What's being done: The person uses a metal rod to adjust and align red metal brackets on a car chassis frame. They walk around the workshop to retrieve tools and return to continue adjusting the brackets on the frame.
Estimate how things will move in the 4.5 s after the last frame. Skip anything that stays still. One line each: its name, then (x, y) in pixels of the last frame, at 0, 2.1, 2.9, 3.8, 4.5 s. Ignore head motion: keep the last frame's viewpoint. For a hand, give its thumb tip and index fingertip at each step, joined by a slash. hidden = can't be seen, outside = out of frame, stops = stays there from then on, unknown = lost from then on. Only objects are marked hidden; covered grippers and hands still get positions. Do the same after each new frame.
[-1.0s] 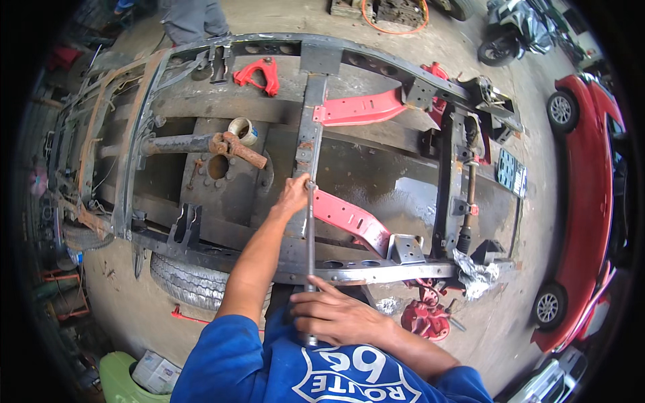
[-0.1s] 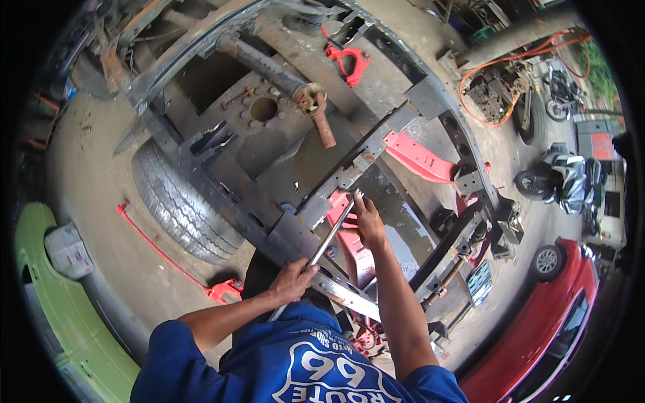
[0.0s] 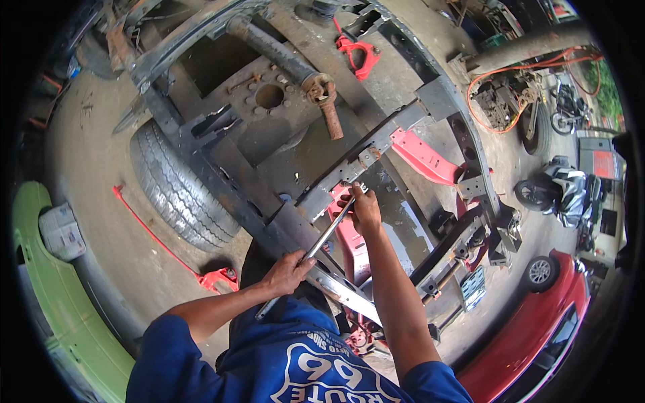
long chrome breaker bar wrench: (314, 249) (407, 208) (297, 209) (411, 204) (323, 237)
left hand: (316, 262)/(312, 266) (366, 196)/(366, 181) (372, 203)/(362, 197) (365, 210)/(363, 197) (373, 207)/(360, 201)
right hand: (357, 184)/(352, 191) (447, 233)/(449, 234) (189, 243)/(188, 227) (468, 203)/(466, 200) (253, 281)/(252, 263)

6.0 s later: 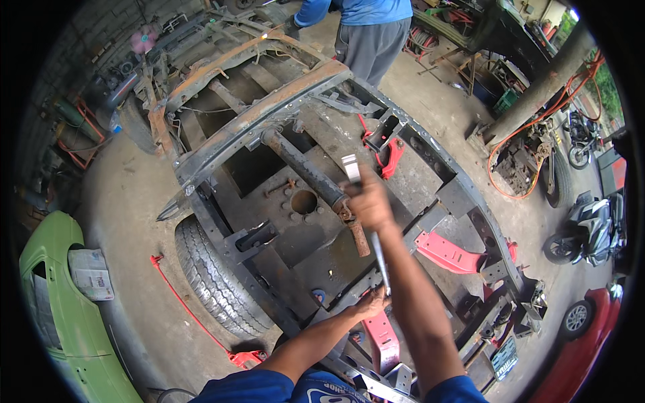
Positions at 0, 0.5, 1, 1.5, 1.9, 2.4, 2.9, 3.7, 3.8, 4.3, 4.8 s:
long chrome breaker bar wrench: (373, 232) (396, 331) (381, 351) (433, 305) (413, 268) (425, 337) (433, 379) (439, 388) (441, 389) (437, 398) (444, 399)
left hand: (395, 296)/(392, 284) (399, 295)/(386, 289) (399, 293)/(385, 293) (385, 293)/(380, 289) (376, 303)/(383, 293) (374, 296)/(375, 289) (371, 290)/(374, 284) (375, 290)/(369, 286) (371, 290)/(369, 280) (372, 286)/(366, 282) (366, 301)/(359, 297)
right hand: (350, 180)/(347, 173) (376, 392)/(385, 378) outside (488, 311)/(487, 308) (433, 226)/(426, 219) (469, 390)/(462, 371) outside/(471, 394) (483, 402)/(483, 393) (482, 401)/(482, 394) outside outside/(476, 401)

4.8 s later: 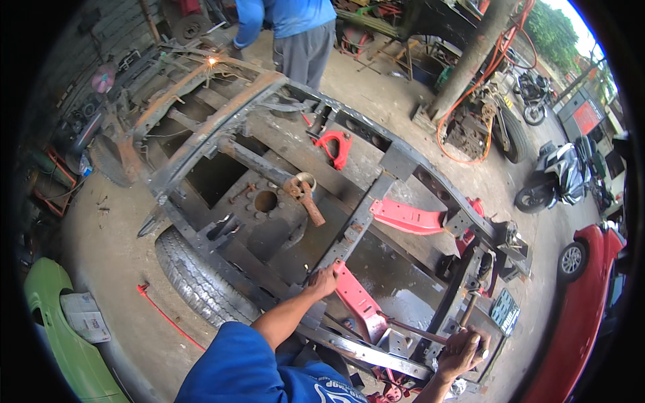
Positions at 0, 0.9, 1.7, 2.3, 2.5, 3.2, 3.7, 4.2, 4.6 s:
long chrome breaker bar wrench: (431, 337) (400, 308) (426, 345) (400, 333) (382, 325) (378, 316) (366, 312) (382, 323) (383, 323)
small metal socket: hidden hidden hidden hidden hidden hidden (387, 306) (420, 330) (409, 370)
left hand: (336, 273)/(330, 272) (321, 287)/(315, 285) (313, 285)/(305, 283) (318, 290)/(311, 286) (321, 290)/(316, 288) (380, 301)/(380, 299) (372, 290)/(373, 299) (391, 300)/(385, 313) (392, 301)/(384, 315)
right hand: (477, 338)/(469, 332) (437, 286)/(432, 281) (469, 337)/(462, 332) (442, 320)/(434, 316) (412, 313)/(406, 309) (379, 303)/(375, 297) (387, 309)/(390, 298) (426, 335)/(422, 330) (414, 367)/(406, 365)

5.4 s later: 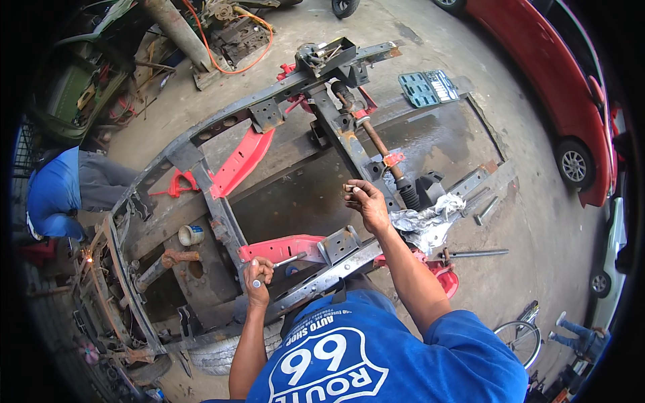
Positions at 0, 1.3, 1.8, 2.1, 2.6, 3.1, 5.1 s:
long chrome breaker bar wrench: (272, 266) (282, 282) (268, 279) (285, 287) (303, 286) (258, 386) (238, 347)
small metal socket: (350, 188) (206, 236) (194, 219) hidden hidden hidden hidden
left hand: (251, 260)/(269, 267) (298, 278)/(287, 271) (285, 289)/(283, 284) (301, 291)/(295, 279) (276, 299)/(293, 298) (221, 389)/(234, 392) (208, 402)/(209, 399)
right hand: (355, 188)/(349, 183) (201, 235)/(204, 232) (190, 225)/(196, 219) (286, 219)/(291, 216) (304, 280)/(301, 271) (282, 383)/(277, 373) (244, 356)/(250, 350)

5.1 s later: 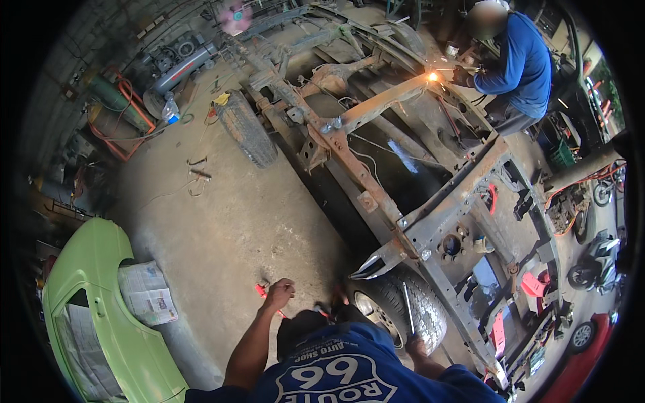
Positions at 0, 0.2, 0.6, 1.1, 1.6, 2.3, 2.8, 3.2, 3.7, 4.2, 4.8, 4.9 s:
long chrome breaker bar wrench: (411, 322) (390, 317) (349, 290) (323, 276) (308, 261) (342, 183) (353, 162) (346, 181) (349, 169) (356, 162) (351, 171) (351, 169)
left hand: (296, 291)/(296, 289) (266, 289)/(263, 289) (245, 239)/(245, 239) (258, 175)/(258, 176) (268, 155)/(269, 156) (260, 150)/(261, 153) (246, 143)/(246, 145) (251, 146)/(252, 148) (240, 146)/(241, 147) (251, 142)/(251, 144) stops
right hand: (409, 335)/(414, 337) (382, 329)/(385, 332) (327, 306)/(330, 312) (293, 278)/(295, 287) (278, 257)/(273, 267) (344, 174)/(345, 181) (358, 147)/(365, 152) (350, 169)/(354, 173) (357, 159)/(363, 161) (353, 158)/(361, 160) (348, 163)/(353, 168) (349, 162)/(356, 167)

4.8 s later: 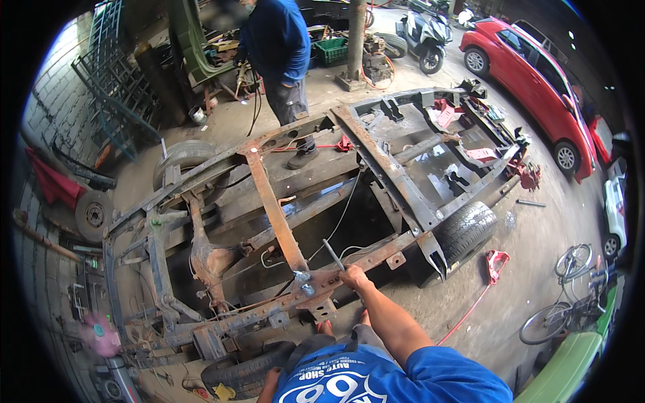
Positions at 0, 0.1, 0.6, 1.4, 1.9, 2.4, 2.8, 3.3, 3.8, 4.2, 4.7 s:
long chrome breaker bar wrench: (348, 272) (345, 272) (341, 271) (351, 273) (356, 281) (361, 284) (360, 290) (366, 297) (368, 297) (368, 298) (375, 305)
left hand: (284, 369)/(281, 368) (281, 366)/(278, 365) (281, 361)/(278, 360) (295, 363)/(293, 363) (293, 361)/(291, 361) (297, 361)/(293, 359) (291, 358)/(289, 356) (295, 354)/(292, 351) stops
right hand: (342, 273)/(343, 269) (340, 273)/(341, 266) (338, 275)/(335, 265) (348, 274)/(346, 262) (354, 285)/(350, 268) (362, 297)/(359, 288) (362, 305)/(365, 290) (366, 310)/(374, 300) (369, 313)/(376, 306) (370, 313)/(378, 307) (374, 322)/(379, 322)

